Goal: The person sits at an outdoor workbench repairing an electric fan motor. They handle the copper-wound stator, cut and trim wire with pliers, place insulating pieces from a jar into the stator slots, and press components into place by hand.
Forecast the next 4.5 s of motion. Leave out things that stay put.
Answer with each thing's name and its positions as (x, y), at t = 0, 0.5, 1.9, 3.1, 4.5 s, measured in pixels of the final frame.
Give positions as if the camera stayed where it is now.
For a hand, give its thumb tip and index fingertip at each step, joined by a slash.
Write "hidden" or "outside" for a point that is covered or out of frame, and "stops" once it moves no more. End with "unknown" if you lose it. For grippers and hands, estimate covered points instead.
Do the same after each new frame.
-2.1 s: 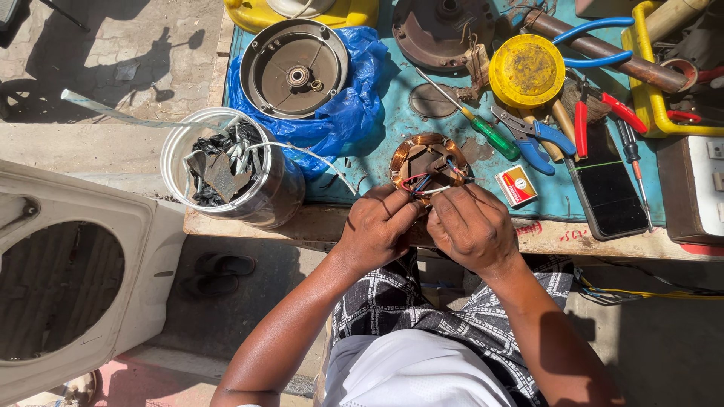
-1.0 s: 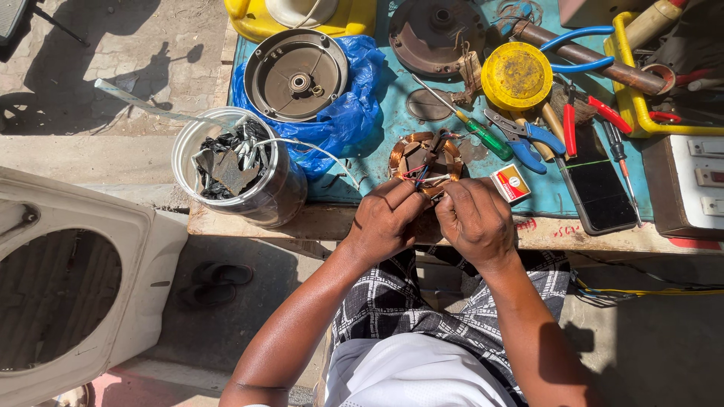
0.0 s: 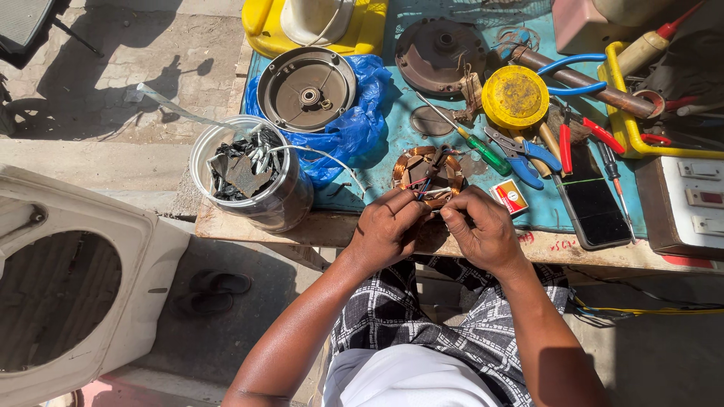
long white insulating sleeve: (324, 154) (324, 154) (324, 154) (457, 115) (466, 302)
left hand: (424, 223)/(425, 209) (423, 227)/(427, 211) (303, 227)/(274, 209) (293, 195)/(258, 170) (429, 305)/(457, 277)
right hand: (443, 210)/(449, 209) (452, 209)/(452, 206) (394, 183)/(403, 164) (540, 99)/(534, 97) (476, 304)/(470, 288)

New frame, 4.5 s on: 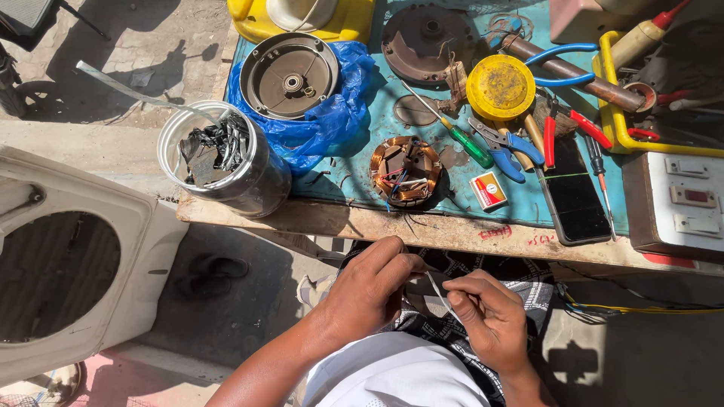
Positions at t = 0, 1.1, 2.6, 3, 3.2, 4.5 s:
long white insulating sleeve: (439, 292) (435, 266) (420, 258) (423, 262) (431, 299) (469, 196)
left hand: (401, 293)/(426, 266) (440, 271)/(438, 264) (404, 261)/(405, 262) (402, 266)/(398, 263) (417, 304)/(422, 289) (451, 255)/(455, 240)
right hand: (449, 294)/(445, 278) (450, 277)/(452, 265) (436, 266)/(433, 260) (435, 268)/(436, 262) (445, 305)/(442, 293) (549, 146)/(601, 111)

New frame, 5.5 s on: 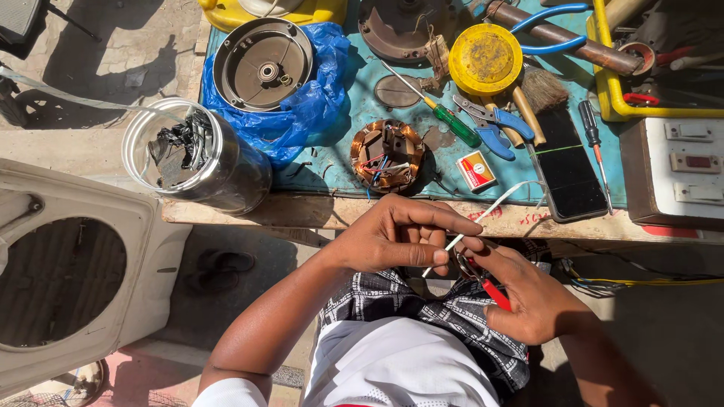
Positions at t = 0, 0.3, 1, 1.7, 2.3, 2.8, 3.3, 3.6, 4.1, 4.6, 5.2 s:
long white insulating sleeve: (496, 205) (502, 224) (524, 234) (534, 213) (538, 213) (536, 215) (540, 217) (540, 213) (543, 211) (521, 148) (526, 92)
short white sleeve piece: hidden hidden hidden hidden hidden hidden hidden hidden hidden (443, 261) (424, 257)
red-handled wire cutters: (484, 284) (481, 289) (480, 290) (477, 270) (481, 277) (478, 274) (481, 276) (482, 280) (480, 272) (501, 283) (601, 153)
left hand: (441, 260)/(472, 227) (436, 273)/(470, 243) (436, 271)/(474, 248) (442, 256)/(481, 231) (438, 264)/(482, 240) (436, 260)/(479, 237) (443, 265)/(485, 242) (443, 265)/(485, 241) (441, 262)/(484, 238) (444, 265)/(497, 206) (470, 206)/(509, 148)
right hand: (494, 313)/(473, 246) (484, 316)/(467, 262) (461, 306)/(468, 288) (458, 283)/(452, 262) (470, 294)/(461, 273) (459, 282)/(460, 273) (461, 285)/(461, 269) (463, 291)/(463, 260) (463, 282)/(461, 274) (483, 301)/(470, 253) (564, 174)/(598, 128)

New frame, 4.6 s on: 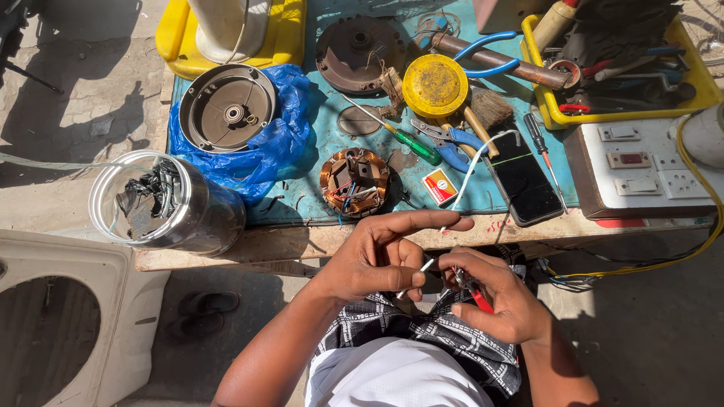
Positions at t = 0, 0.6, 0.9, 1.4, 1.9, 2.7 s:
long white insulating sleeve: (473, 165) (475, 112) stops
short white sleeve piece: (415, 278) (399, 276) (393, 276) (380, 283) (402, 221) (393, 215)
red-handled wire cutters: (475, 293) (548, 161) (496, 114) stops
left hand: (416, 283)/(459, 221) (437, 222)/(465, 165) (399, 286)/(398, 268) (385, 292)/(383, 283) (373, 277)/(341, 242) (373, 237)/(379, 203)
right hand: (463, 313)/(444, 267) (520, 183)/(543, 139) (478, 118)/(515, 87) (384, 294)/(386, 272) (403, 241)/(399, 231) (398, 216)/(403, 209)

